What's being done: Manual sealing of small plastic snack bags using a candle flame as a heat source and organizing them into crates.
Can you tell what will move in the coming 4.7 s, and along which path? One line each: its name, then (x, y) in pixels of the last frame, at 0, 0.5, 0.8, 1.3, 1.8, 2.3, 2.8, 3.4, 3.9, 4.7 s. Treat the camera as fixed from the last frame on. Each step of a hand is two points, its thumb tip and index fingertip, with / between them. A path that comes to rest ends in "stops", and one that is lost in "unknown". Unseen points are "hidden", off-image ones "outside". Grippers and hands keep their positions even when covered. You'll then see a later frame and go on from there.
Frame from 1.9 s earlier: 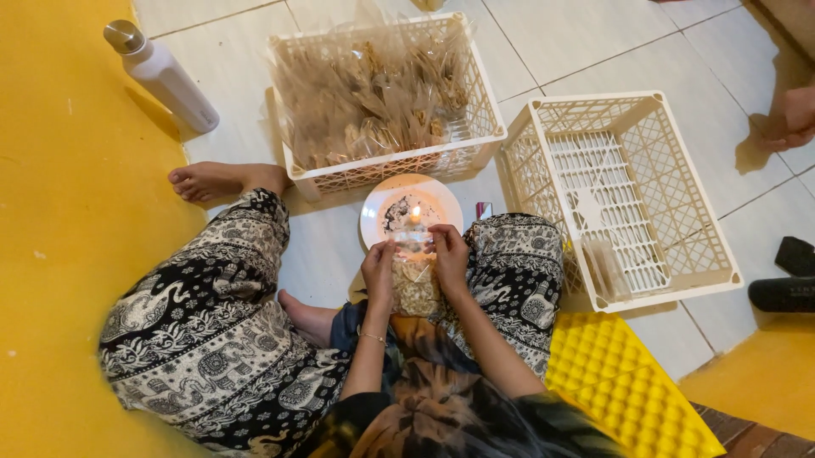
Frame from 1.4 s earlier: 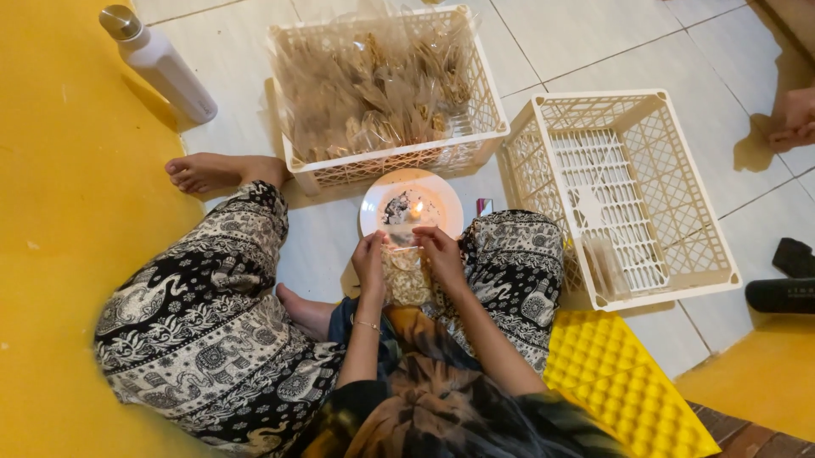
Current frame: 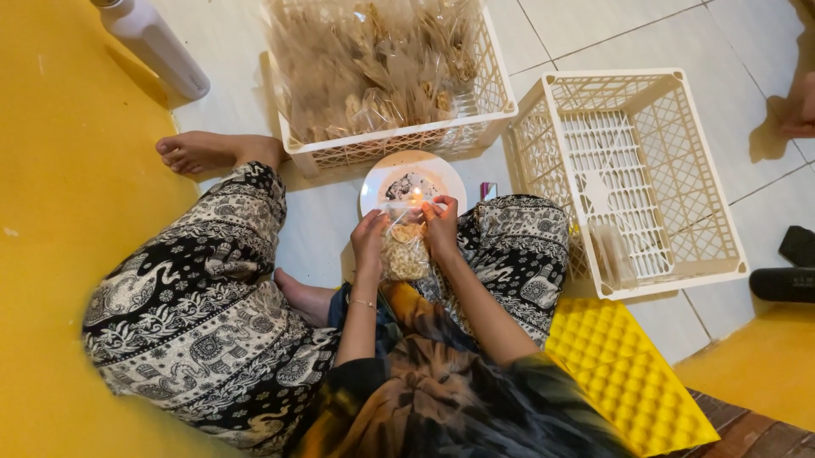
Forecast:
left hand: (384, 217)/(377, 209) (383, 216)/(375, 207) (385, 217)/(377, 208) (385, 218)/(377, 211) (387, 221)/(379, 212) (387, 221)/(377, 213) (358, 209)/(382, 212) (331, 219)/(384, 212) (380, 216)/(379, 211) (372, 211)/(372, 205)
right hand: (425, 202)/(436, 199) (426, 199)/(434, 196) (448, 194)/(435, 203) (463, 197)/(460, 185) (519, 182)/(498, 158) (529, 175)/(493, 164) (535, 176)/(499, 168) (474, 188)/(473, 187) (428, 211)/(442, 201) (423, 199)/(431, 198)

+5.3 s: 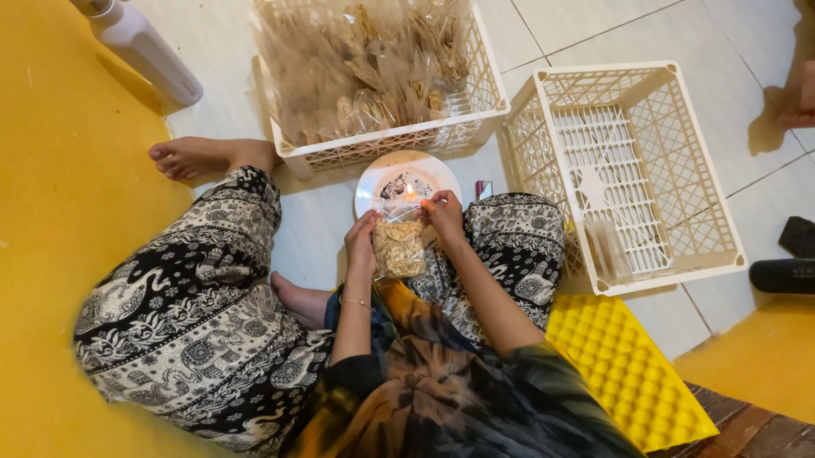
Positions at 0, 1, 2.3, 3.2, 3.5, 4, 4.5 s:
clear plastic snack bag: (400, 242) (404, 243) (407, 263) (402, 265) (399, 262) (397, 261) (399, 256)
left hand: (373, 218)/(372, 209) (379, 216)/(378, 207) (391, 217)/(394, 215) (387, 220)/(385, 221) (376, 220)/(376, 220) (375, 218)/(374, 221) (404, 241)/(380, 247)
right hand: (422, 201)/(432, 198) (429, 205)/(439, 199) (424, 223)/(426, 227) (418, 226)/(422, 229) (421, 223)/(422, 228) (418, 222)/(405, 224) (419, 215)/(409, 221)

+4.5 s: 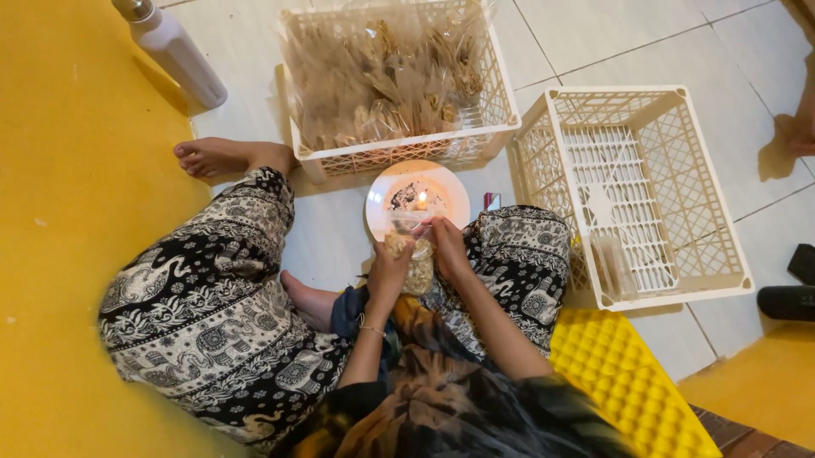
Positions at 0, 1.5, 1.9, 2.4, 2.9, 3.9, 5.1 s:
left hand: (418, 242)/(393, 247) (407, 227)/(388, 234) (408, 226)/(389, 234) (410, 226)/(392, 236) (409, 228)/(390, 236) (417, 230)/(395, 236) (398, 217)/(396, 211)

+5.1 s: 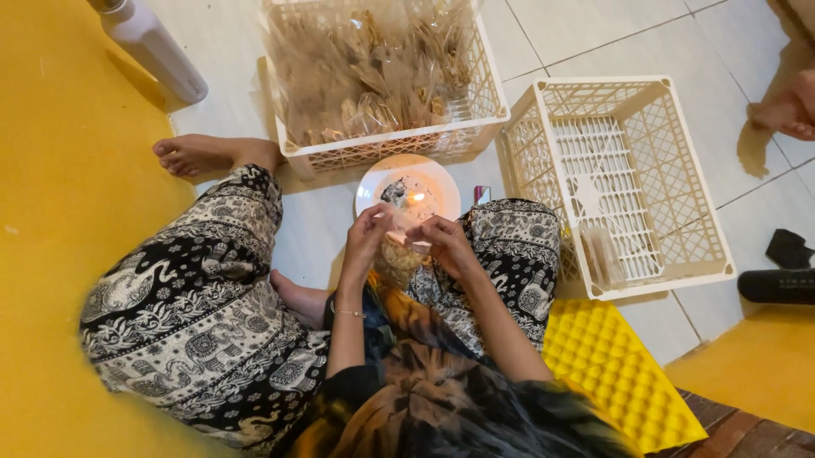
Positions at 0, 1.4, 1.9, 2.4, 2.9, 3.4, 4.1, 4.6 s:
clear plastic snack bag: (401, 254) (429, 256) (419, 256) (410, 254) (407, 251) (404, 245) stops
left hand: (389, 212)/(385, 206) (422, 222)/(415, 222) (403, 217)/(399, 218) (398, 215)/(387, 216) (412, 232)/(388, 238) stops
right hand: (420, 225)/(418, 229) (441, 232)/(441, 219) (429, 230)/(431, 218) (432, 217)/(419, 220) (424, 208)/(414, 215) (419, 205)/(411, 207) (421, 204)/(411, 213) (428, 205)/(416, 215)

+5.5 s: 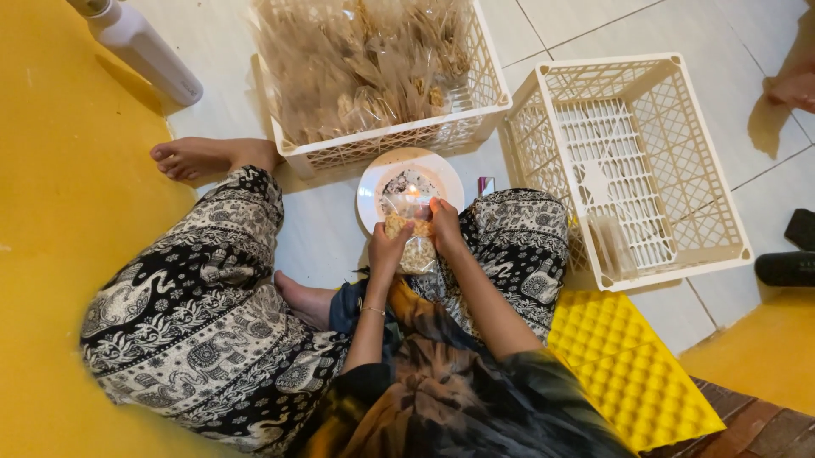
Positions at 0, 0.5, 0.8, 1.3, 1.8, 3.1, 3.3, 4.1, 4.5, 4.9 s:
clear plastic snack bag: (413, 238) (413, 237) (414, 238) (410, 272) (437, 281) (438, 273) (435, 260) (432, 260) (424, 262) (413, 263)
left hand: (419, 222)/(399, 226) (422, 223)/(402, 227) (422, 223)/(402, 228) (426, 261)/(404, 248) (457, 283)/(436, 257) (438, 239)/(436, 240) (428, 234)/(428, 237) (420, 233)/(424, 236) (405, 234)/(413, 238) (391, 226)/(399, 231)
right hand: (434, 197)/(425, 206) (438, 199)/(429, 206) (440, 200)/(430, 208) (433, 223)/(433, 220) (458, 242)/(456, 237) (446, 251)/(442, 248) (451, 247)/(443, 246) (451, 244)/(440, 245) (449, 248)/(439, 249) (440, 242)/(419, 242)

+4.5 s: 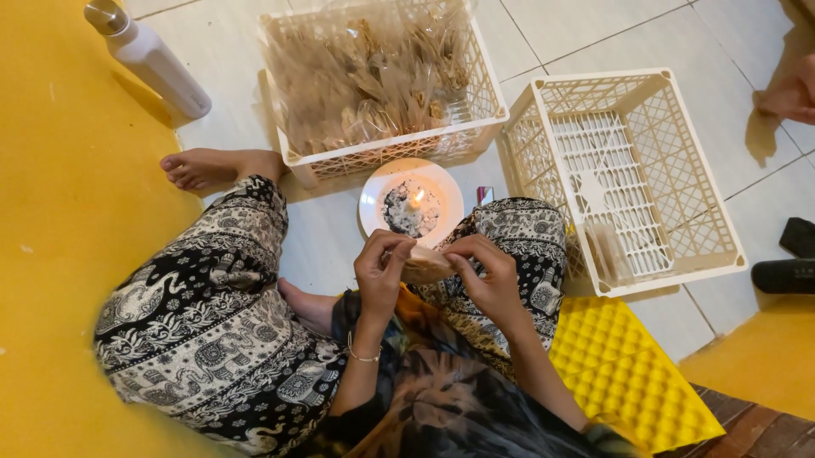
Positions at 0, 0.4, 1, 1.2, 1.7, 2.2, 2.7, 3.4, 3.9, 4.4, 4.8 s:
clear plastic snack bag: (425, 265) (415, 266) (421, 254) (411, 255) (413, 248) stops
left hand: (408, 236)/(415, 241) (393, 229)/(401, 235) (426, 234)/(416, 239) (415, 237)/(397, 244) (413, 230)/(397, 240) (412, 226)/(394, 235) (409, 226)/(392, 234) (413, 225)/(396, 232) stops
right hand: (450, 250)/(440, 252) (441, 245)/(421, 246) (442, 204)/(431, 213) (432, 211)/(427, 204) (457, 216)/(445, 206) (455, 219)/(446, 203) (444, 224)/(460, 186) (446, 222)/(456, 191) (444, 224)/(449, 194) stops

